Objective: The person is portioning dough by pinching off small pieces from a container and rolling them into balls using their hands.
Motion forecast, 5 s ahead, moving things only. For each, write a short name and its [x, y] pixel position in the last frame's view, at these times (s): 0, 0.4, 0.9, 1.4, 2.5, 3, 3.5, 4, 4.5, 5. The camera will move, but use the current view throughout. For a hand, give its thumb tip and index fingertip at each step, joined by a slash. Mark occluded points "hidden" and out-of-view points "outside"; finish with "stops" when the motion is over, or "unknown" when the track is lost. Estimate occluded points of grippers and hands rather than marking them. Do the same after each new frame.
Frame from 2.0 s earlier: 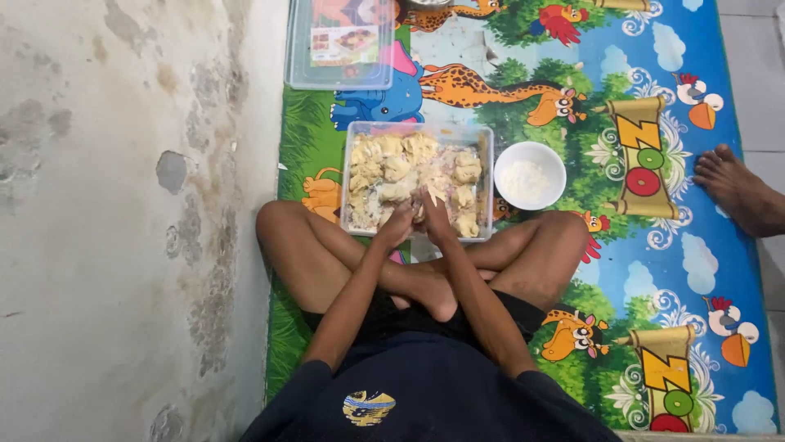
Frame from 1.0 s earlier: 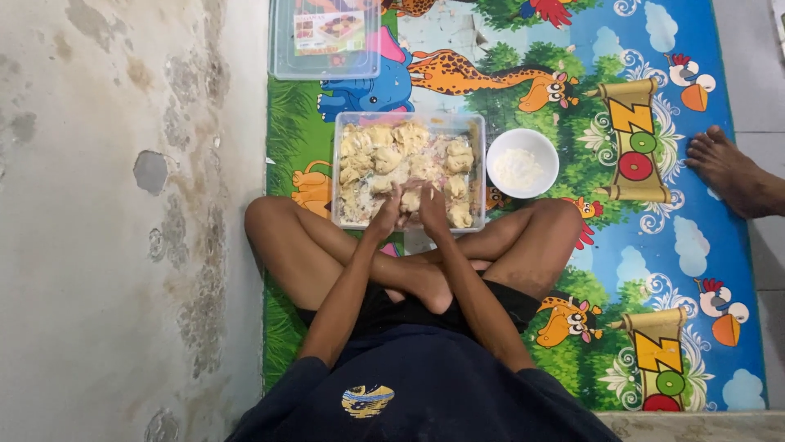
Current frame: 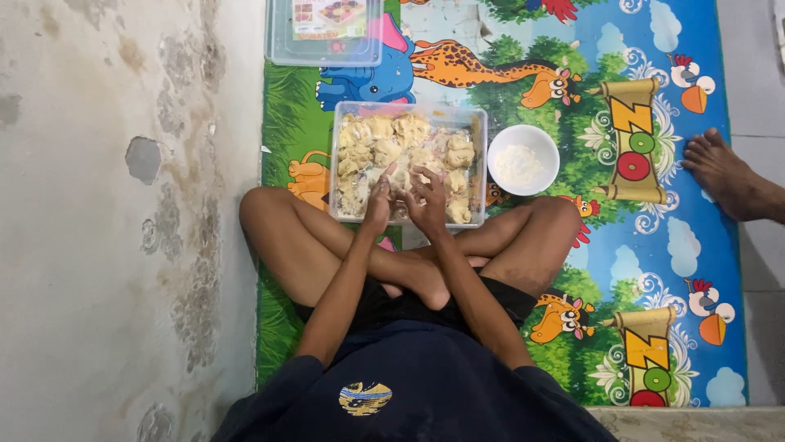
piece of pale yellow dough: [397, 188] [396, 186] [365, 172] [409, 197] [399, 187] [399, 187] [379, 182] [421, 177] [427, 179] [441, 186]
left hand: [382, 178]/[391, 166] [410, 183]/[401, 166] [385, 166]/[378, 164] [420, 200]/[419, 203] [397, 180]/[392, 159] [396, 176]/[398, 163] [390, 179]/[387, 187] [397, 182]/[413, 164] [408, 183]/[409, 172] [410, 185]/[404, 179]
right hand: [402, 187]/[408, 172] [397, 197]/[398, 196] [413, 184]/[417, 187] [435, 184]/[420, 174] [411, 188]/[417, 170] [397, 197]/[393, 187] [416, 188]/[409, 178] [408, 184]/[429, 161] [429, 173]/[425, 163] [429, 177]/[431, 181]

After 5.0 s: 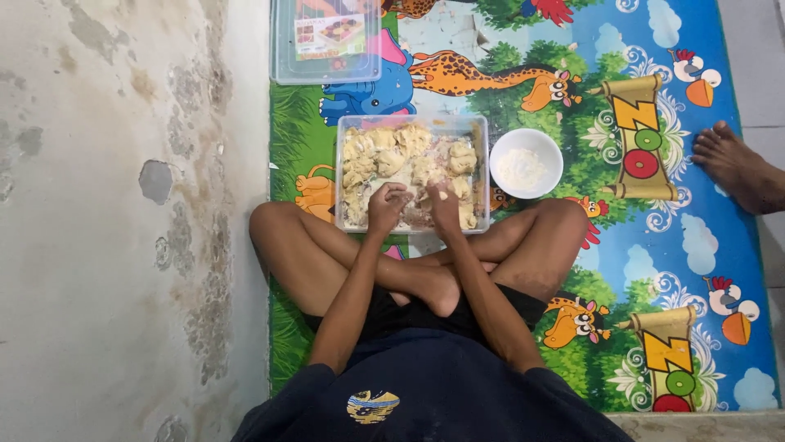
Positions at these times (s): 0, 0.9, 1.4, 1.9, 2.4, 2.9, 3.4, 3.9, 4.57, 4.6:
piece of pale yellow dough: [442, 194] [396, 182] [389, 194] [420, 183] [415, 197] [436, 211] [406, 199] [413, 202] [401, 223] [403, 225]
left hand: [410, 194]/[404, 188] [404, 175]/[399, 161] [351, 163]/[359, 184] [395, 196]/[397, 162] [388, 201]/[388, 180] [402, 210]/[399, 185] [390, 199]/[391, 173] [401, 234]/[403, 175] [390, 221]/[401, 196] [393, 222]/[405, 199]
right hand: [429, 186]/[432, 189] [415, 168]/[405, 183] [404, 210]/[413, 160] [419, 198]/[415, 163] [416, 201]/[414, 184] [436, 220]/[425, 194] [417, 233]/[417, 182] [414, 210]/[416, 179] [406, 252]/[408, 197] [405, 256]/[410, 204]

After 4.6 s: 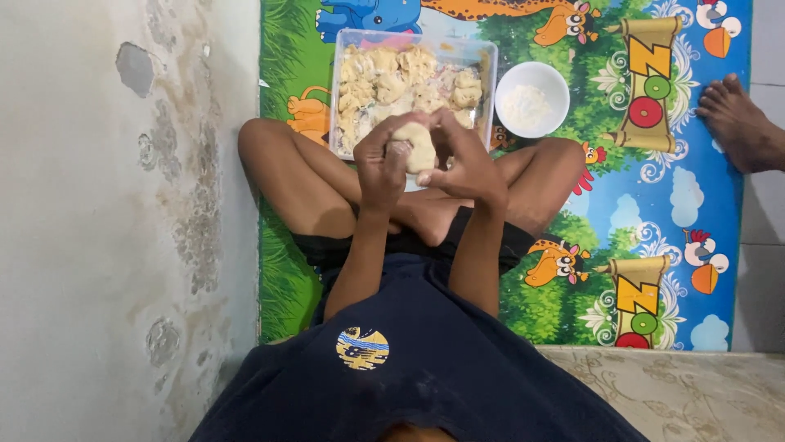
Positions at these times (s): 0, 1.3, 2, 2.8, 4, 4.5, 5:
piece of pale yellow dough: [415, 146] hidden [412, 143] [462, 152] hidden [432, 106] [400, 152]
left hand: [406, 139]/[422, 113] [366, 126]/[377, 83] [409, 119]/[419, 130] [443, 159]/[416, 103] [435, 138]/[474, 121] [472, 175]/[459, 101] [409, 126]/[401, 143]
right hand: [413, 181]/[422, 128] [463, 101]/[446, 120] [486, 125]/[455, 76] [502, 103]/[483, 133] [499, 109]/[488, 123] [485, 152]/[464, 102] [437, 146]/[449, 87]

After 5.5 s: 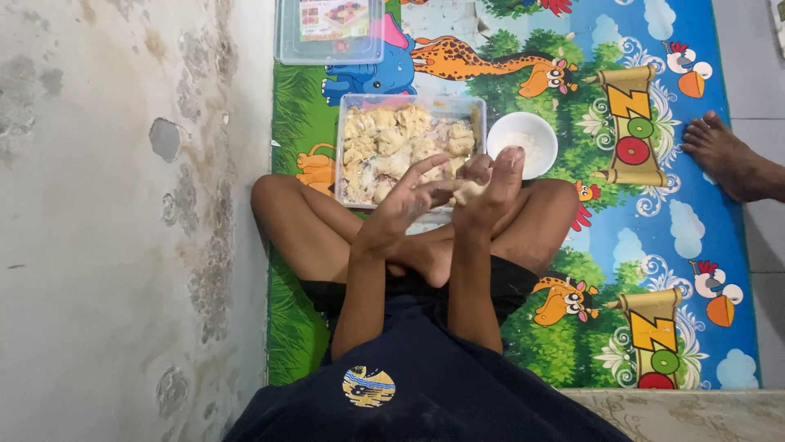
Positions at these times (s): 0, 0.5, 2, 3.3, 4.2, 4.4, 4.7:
piece of pale yellow dough: [467, 193] [414, 192] [452, 176] [420, 172] [417, 192] [409, 183] [401, 184]
left hand: [435, 220]/[442, 153] [381, 168]/[402, 177] [448, 209]/[409, 139] [404, 181]/[422, 164] [432, 205]/[406, 166] [407, 187]/[395, 157] [387, 169]/[394, 167]
right hand: [516, 152]/[504, 160] [413, 185]/[420, 133] [457, 163]/[426, 168] [418, 167]/[397, 156] [433, 171]/[404, 184] [429, 166]/[417, 198] [426, 185]/[404, 165]

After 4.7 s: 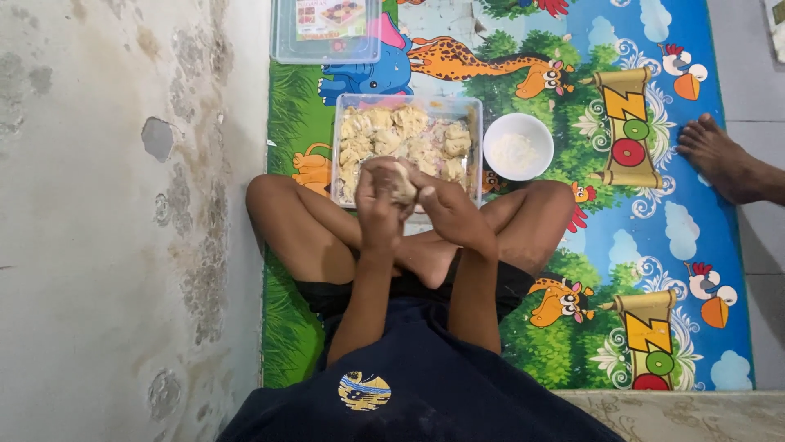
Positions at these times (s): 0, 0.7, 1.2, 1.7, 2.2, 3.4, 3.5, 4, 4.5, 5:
piece of pale yellow dough: [400, 183] [418, 176] [410, 190] [417, 187] [386, 201] [397, 161] [395, 162] [414, 186] [422, 187] [432, 184]
left hand: [385, 168]/[393, 166] [412, 181]/[414, 146] [382, 174]/[412, 178] [395, 175]/[405, 136] [336, 168]/[362, 193] [404, 175]/[403, 148] [390, 172]/[398, 151] [399, 185]/[417, 186] [412, 184]/[421, 193] [404, 175]/[435, 194]
right hand: [425, 184]/[403, 164] [419, 174]/[415, 211] [411, 192]/[402, 206] [409, 190]/[417, 214] [400, 211]/[390, 174] [402, 204]/[404, 144] [403, 208]/[402, 150] [386, 200]/[391, 165] [423, 182]/[403, 182] [442, 160]/[412, 173]

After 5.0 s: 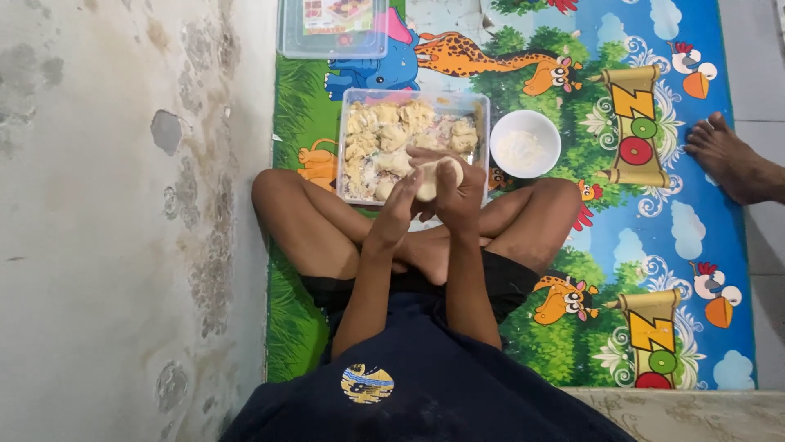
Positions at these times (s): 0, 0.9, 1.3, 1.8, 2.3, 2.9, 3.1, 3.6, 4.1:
piece of pale yellow dough: [438, 178] [452, 175] [425, 196] [424, 190] [427, 185] [448, 184] [436, 199] [458, 182] [452, 197]
left hand: [409, 169]/[440, 189] [422, 180]/[437, 170] [402, 180]/[417, 200] [400, 170]/[419, 191] [410, 173]/[420, 176] [424, 178]/[436, 176] [408, 175]/[425, 182] [432, 187]/[443, 164] [409, 178]/[428, 191]
right hand: [449, 154]/[417, 167] [476, 160]/[424, 164] [432, 204]/[391, 164] [417, 233]/[409, 131] [419, 195]/[401, 145] [435, 169]/[417, 161] [406, 209]/[391, 152] [450, 161]/[435, 184] [441, 173]/[425, 196]

